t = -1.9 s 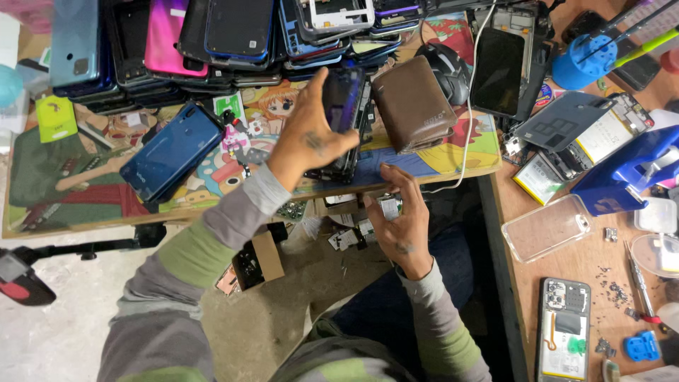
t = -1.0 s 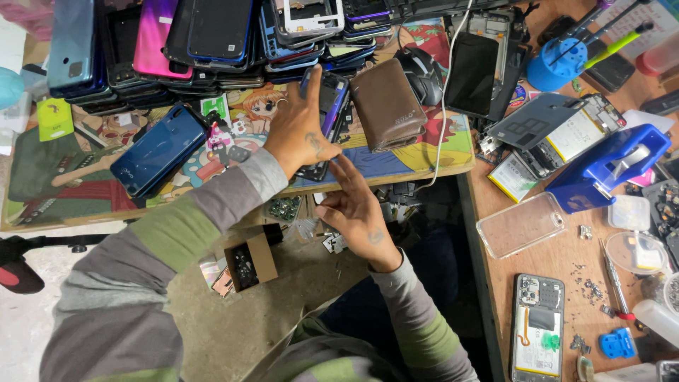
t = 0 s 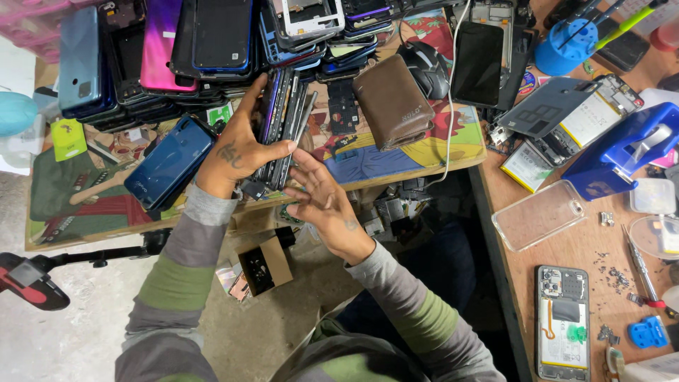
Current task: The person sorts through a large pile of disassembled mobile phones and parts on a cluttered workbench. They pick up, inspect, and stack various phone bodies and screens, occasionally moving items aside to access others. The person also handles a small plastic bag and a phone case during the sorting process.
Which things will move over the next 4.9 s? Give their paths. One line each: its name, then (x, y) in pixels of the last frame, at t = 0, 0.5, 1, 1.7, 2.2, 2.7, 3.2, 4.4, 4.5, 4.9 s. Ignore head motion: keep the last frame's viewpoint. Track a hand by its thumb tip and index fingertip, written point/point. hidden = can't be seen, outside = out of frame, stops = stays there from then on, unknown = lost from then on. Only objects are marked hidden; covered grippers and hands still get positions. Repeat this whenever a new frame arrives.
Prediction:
stack of black and purple phone frames: (281, 127) (332, 127) (327, 133) (333, 133) stops
purple-edged phone frames with silver plate: (366, 13) (366, 13) (366, 13) (366, 13) outside outside outside outside outside (422, 1)
white phone frame: (310, 16) (310, 16) (310, 16) (310, 16) outside outside outside outside outside outside
left hand: (290, 150)/(264, 77) (360, 137)/(302, 76) (332, 142)/(295, 101) (345, 63)/(340, 6) (321, 39)/outside (312, 37)/outside (317, 37)/outside (290, 6)/outside stops
right hand: (294, 212)/(294, 153) (328, 193)/(352, 140) (346, 179)/(358, 145) (389, 64)/outside (354, 37)/outside outside (395, 9)/outside (412, 33)/outside (415, 40)/(439, 0) (417, 55)/(440, 12)

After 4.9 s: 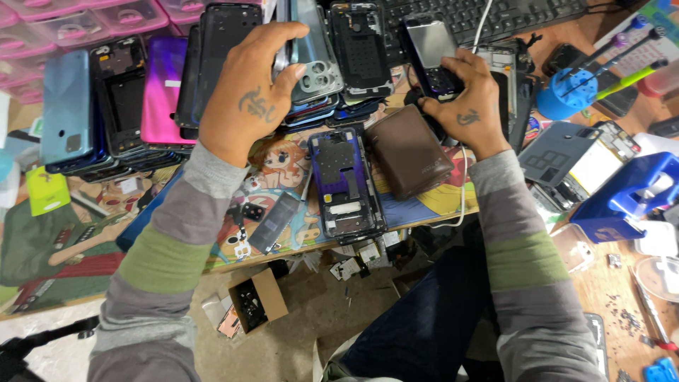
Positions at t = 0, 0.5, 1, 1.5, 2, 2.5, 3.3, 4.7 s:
purple-edged phone frames with silver plate: (433, 53) (428, 39) (432, 42) (418, 46) (417, 37) stops
white phone frame: (282, 16) (290, 14) (291, 17) (299, 14) (301, 11) (307, 10) (277, 22) (286, 20)
silver phone back cover: (313, 53) (313, 53) (313, 53) (313, 53) (313, 53) (321, 33) (380, 37) (403, 42)
left hand: (303, 67)/(301, 29) (310, 73)/(309, 34) (313, 75)/(311, 34) (318, 72)/(321, 31) (317, 68)/(326, 24) (318, 75)/(324, 38) (294, 71)/(293, 33) (288, 44)/outside
right hand: (424, 101)/(447, 60) (431, 80)/(446, 53) (435, 81)/(448, 52) (405, 95)/(424, 62) (329, 100)/(345, 58) (324, 75)/(343, 37) (402, 63)/(401, 48) (431, 66)/(428, 57)

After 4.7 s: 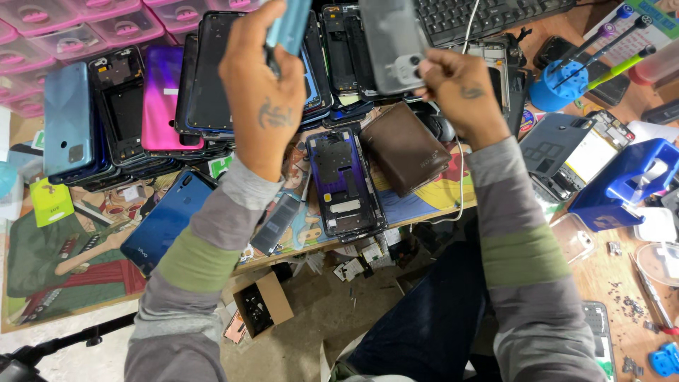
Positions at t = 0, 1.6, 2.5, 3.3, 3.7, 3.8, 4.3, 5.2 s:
white phone frame: (276, 27) (325, 13) (357, 52) (335, 56) stops
silver phone back cover: (393, 42) (365, 48) hidden hidden hidden hidden hidden hidden
stack of black and blue back covers: (212, 72) (212, 72) (233, 57) (202, 77) (214, 74) (216, 74) (236, 70) (190, 87)
gray translucent back cover: hidden hidden hidden (219, 93) (236, 103) (236, 103) (236, 103) (212, 95)
left hand: (279, 50)/(279, 2) (341, 63)/(350, 6) (270, 71)/(224, 21) (210, 78)/(189, 39) (223, 78)/(192, 32) (227, 81)/(194, 30) (259, 96)/(201, 39) (193, 61)/(178, 49)
right hand: (422, 65)/(419, 56) (405, 27)/(390, 35) (381, 42)/(383, 35) (374, 75)/(374, 51) (299, 156)/(290, 116) (286, 162)/(281, 120) (271, 171)/(265, 114) (268, 105)/(264, 70)

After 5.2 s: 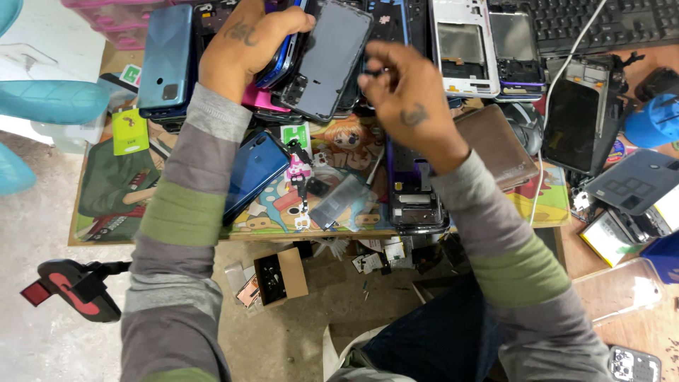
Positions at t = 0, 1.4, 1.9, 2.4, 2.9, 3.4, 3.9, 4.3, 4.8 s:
stack of black and blue back covers: (284, 48) (285, 58) (276, 59) (271, 60) (274, 55) (330, 37) (347, 36) (342, 35) (340, 30)
black phone back cover: hidden (333, 53) (333, 53) (360, 27) (334, 52) hidden hidden hidden hidden
left hand: (301, 22)/(284, 7) (296, 37)/(281, 6) (294, 34)/(277, 3) (288, 32)/(268, 6) (290, 35)/(265, 5) (347, 51)/(304, 1) (359, 71)/outside (362, 67)/outside (349, 63)/outside
right hand: (362, 82)/(368, 45) (346, 119)/(350, 87) (355, 108)/(358, 91) (389, 59)/(397, 53) (358, 95)/(355, 86) (381, 92)/(374, 51) (377, 93)/(377, 53) (365, 81)/(357, 61) (361, 91)/(351, 65)

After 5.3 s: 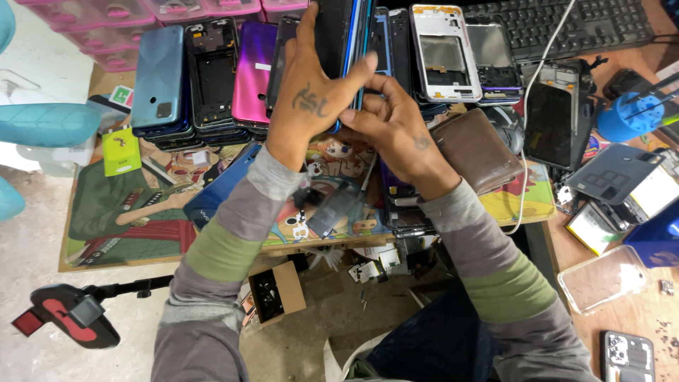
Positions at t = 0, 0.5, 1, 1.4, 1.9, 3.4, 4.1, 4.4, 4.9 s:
stack of black and blue back covers: (345, 51) (396, 47) (396, 43) (382, 42) (383, 57) (407, 72) (428, 73) (422, 72) (408, 65)
pink and purple gradient back cover: (254, 72) (254, 72) (254, 72) (254, 72) (254, 72) (254, 72) (217, 59) (252, 60) (317, 67)
left hand: (363, 63)/(306, 7) (391, 31)/outside (380, 25)/(365, 17) (350, 25)/(341, 14) (311, 86)/(268, 31) (325, 121)/(311, 73) (237, 63)/(224, 31) (257, 83)/(250, 39) (340, 129)/(326, 74)
right hand: (354, 113)/(357, 83) (425, 55)/(409, 41) (430, 37)/(400, 23) (396, 34)/(393, 18) (402, 63)/(388, 64) (428, 72)/(404, 61) (451, 70)/(427, 56) (444, 71)/(420, 54) (428, 75)/(407, 61)

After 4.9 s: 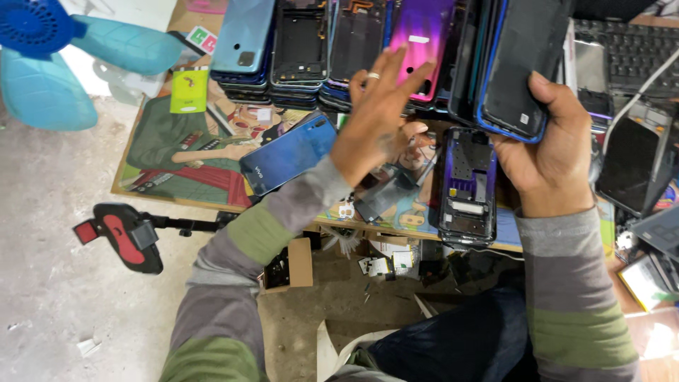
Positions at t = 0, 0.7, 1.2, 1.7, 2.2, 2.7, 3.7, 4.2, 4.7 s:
stack of black and blue back covers: (518, 66) (510, 63) (505, 60) (506, 62) (495, 63) (493, 65) (489, 68) (488, 68) (478, 70)
light blue phone back cover: (244, 34) (246, 22) (232, 23) (218, 31) (213, 27) hidden hidden (254, 10) (212, 39)
left hand: (416, 118)/(422, 58) (256, 39)/(229, 12) (242, 23)/(218, 7) (231, 11)/(218, 2) (222, 8)/(224, 8) (226, 4)/(219, 5) (216, 9)/(219, 7) (271, 28)/outside (220, 11)/(211, 8)
right hand: (538, 81)/(517, 62) (527, 85)/(509, 66) (523, 88)/(502, 72) (524, 88)/(504, 71) (513, 91)/(492, 70) (510, 94)/(492, 73) (507, 96)/(486, 75) (506, 95)/(485, 75) (495, 98)/(475, 74)

